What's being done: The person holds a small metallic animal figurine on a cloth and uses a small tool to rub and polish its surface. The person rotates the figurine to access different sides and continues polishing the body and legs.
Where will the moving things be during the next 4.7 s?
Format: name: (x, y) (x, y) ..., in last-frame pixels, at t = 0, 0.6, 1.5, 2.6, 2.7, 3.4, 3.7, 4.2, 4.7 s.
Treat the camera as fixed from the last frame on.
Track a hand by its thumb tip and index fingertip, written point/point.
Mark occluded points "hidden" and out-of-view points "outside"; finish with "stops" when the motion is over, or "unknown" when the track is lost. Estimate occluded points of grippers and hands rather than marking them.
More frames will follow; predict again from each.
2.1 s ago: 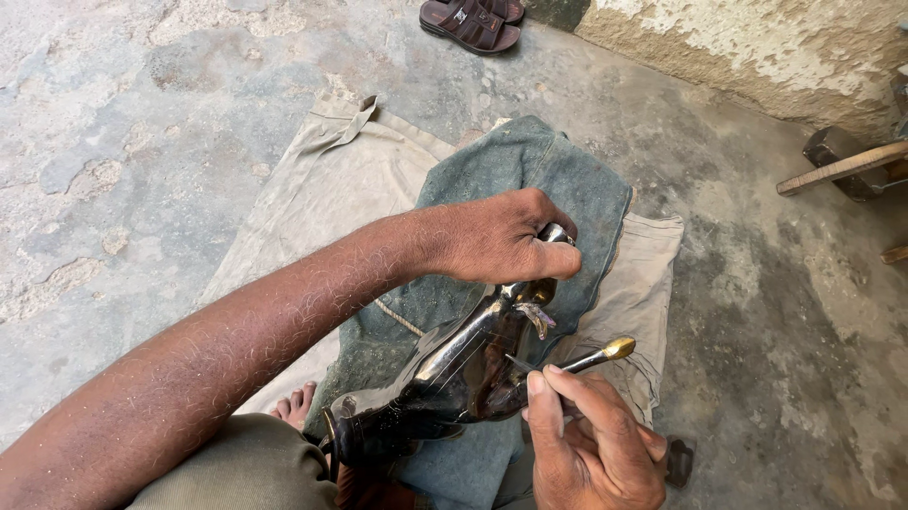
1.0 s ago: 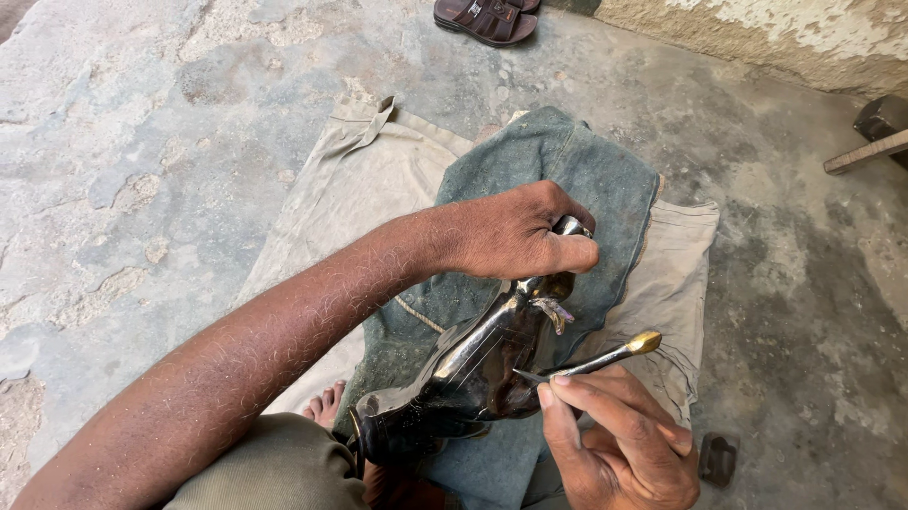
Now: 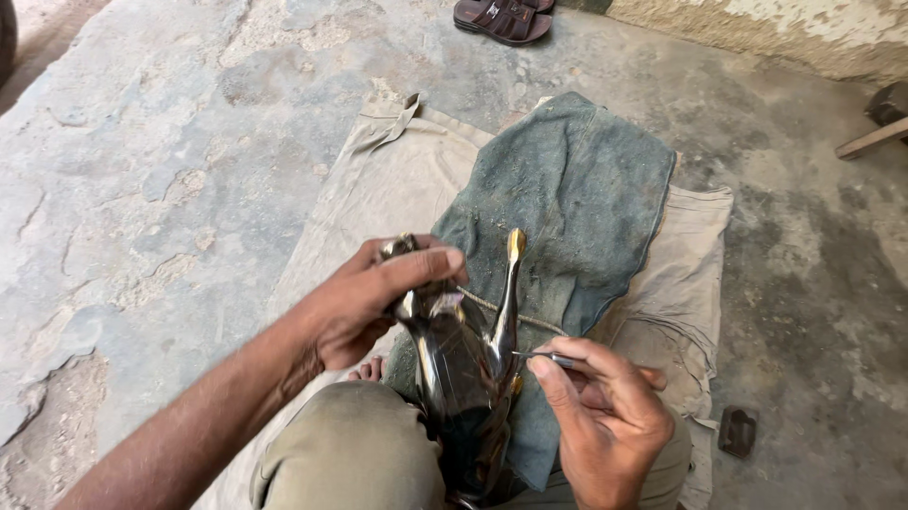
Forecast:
shiny dark metal bull figurine: (458, 371) (470, 394) (476, 396) (480, 394) (480, 395) (463, 393) stops
thin metal hand tool: (550, 358) (546, 355) (543, 386) (543, 389) (541, 390) (540, 354) (539, 354) (536, 384) (535, 386)
left hand: (452, 261)/(455, 274) (440, 309)/(448, 307) (448, 312)/(459, 307) (455, 310)/(464, 303) (453, 311)/(462, 308) (429, 310)/(439, 315) stops
right hand: (543, 362)/(563, 338) (547, 362)/(563, 342) (556, 396)/(567, 386) (551, 397)/(563, 390) (547, 401)/(560, 391) (547, 366)/(564, 349) (543, 362)/(558, 345) (543, 393)/(557, 382) (542, 392)/(557, 384)

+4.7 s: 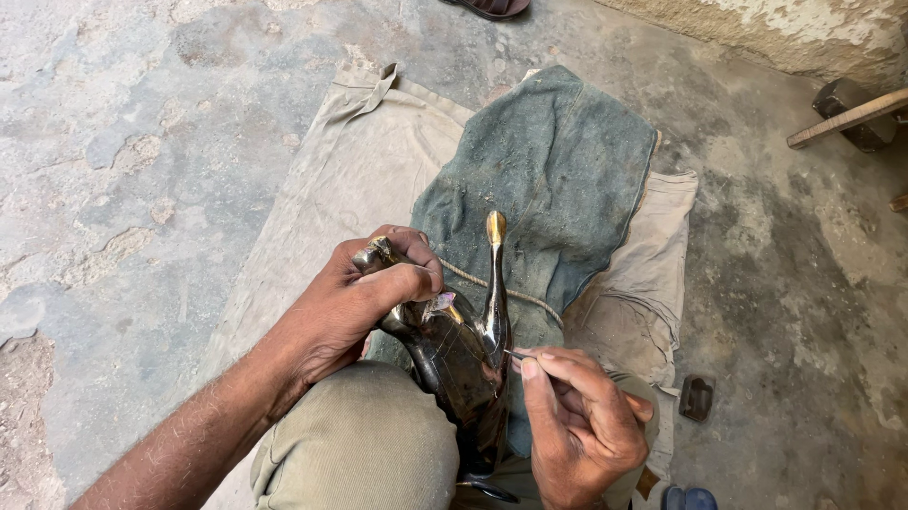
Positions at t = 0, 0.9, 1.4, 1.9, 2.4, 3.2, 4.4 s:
shiny dark metal bull figurine: (460, 366) (502, 317) (511, 319) (520, 324) (525, 324) (526, 324) (515, 283)
thin metal hand tool: (525, 356) (573, 335) (578, 343) (576, 344) (575, 344) (574, 351) hidden
left hand: (423, 281)/(430, 289) (586, 227)/(571, 244) (604, 239)/(580, 222) (617, 245)/(597, 242) (623, 247)/(598, 229) (624, 248)/(600, 229) (404, 328)/(421, 268)
right hand: (531, 361)/(547, 353) (570, 346)/(588, 329) (581, 350)/(599, 336) (582, 352)/(602, 340) (581, 353)/(604, 338) (583, 361)/(602, 344) (631, 214)/(639, 218)

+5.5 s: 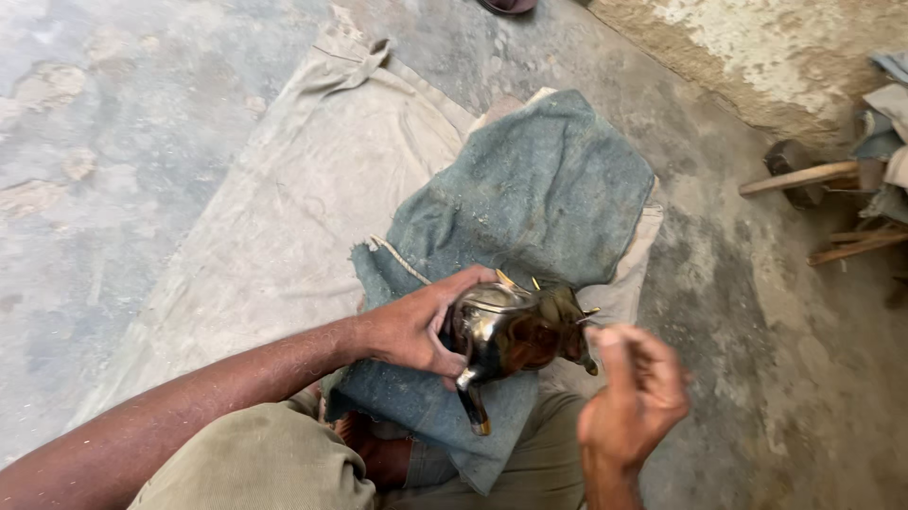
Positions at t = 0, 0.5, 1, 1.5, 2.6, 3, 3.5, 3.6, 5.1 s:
thin metal hand tool: (593, 327) (530, 335) (534, 324) (533, 322) (522, 326) (518, 346) (516, 360) (515, 355) (532, 333)
left hand: (469, 368)/(505, 288) (477, 369)/(506, 288) (485, 369)/(510, 286) (486, 369)/(512, 284) (486, 373)/(513, 284) (488, 376)/(513, 286) (486, 374)/(512, 285) stops
right hand: (613, 339)/(624, 331) (525, 337)/(544, 326) (532, 330)/(546, 318) (534, 330)/(547, 318) (525, 334)/(537, 324) (521, 354)/(530, 349) (517, 370)/(526, 366) (517, 366)/(525, 364) (533, 338)/(549, 328)

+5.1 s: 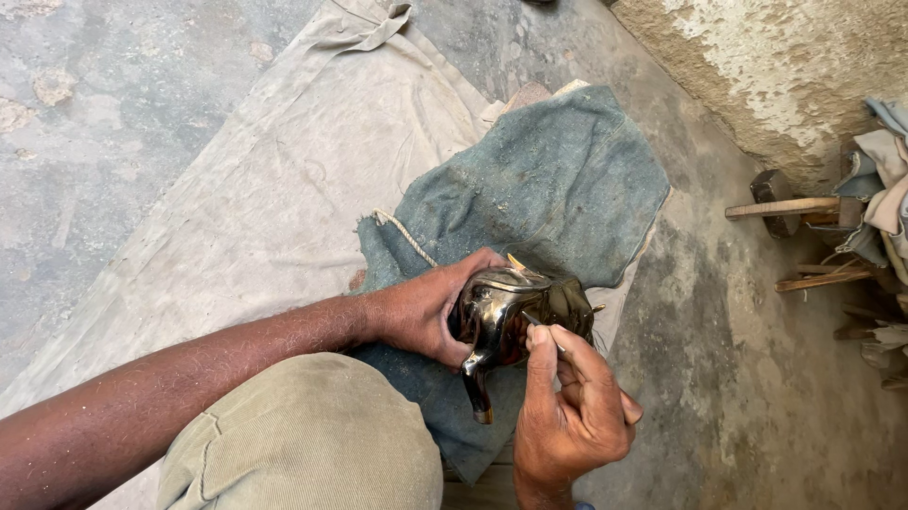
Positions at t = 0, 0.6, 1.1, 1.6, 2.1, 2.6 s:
thin metal hand tool: (542, 327) (538, 325) (537, 326) (536, 321) (533, 327) (525, 348)
right hand: (542, 332)/(561, 324) (538, 333)/(558, 326) (536, 334)/(555, 326) (536, 329)/(555, 324) (531, 336)/(551, 331) (523, 356)/(543, 353)

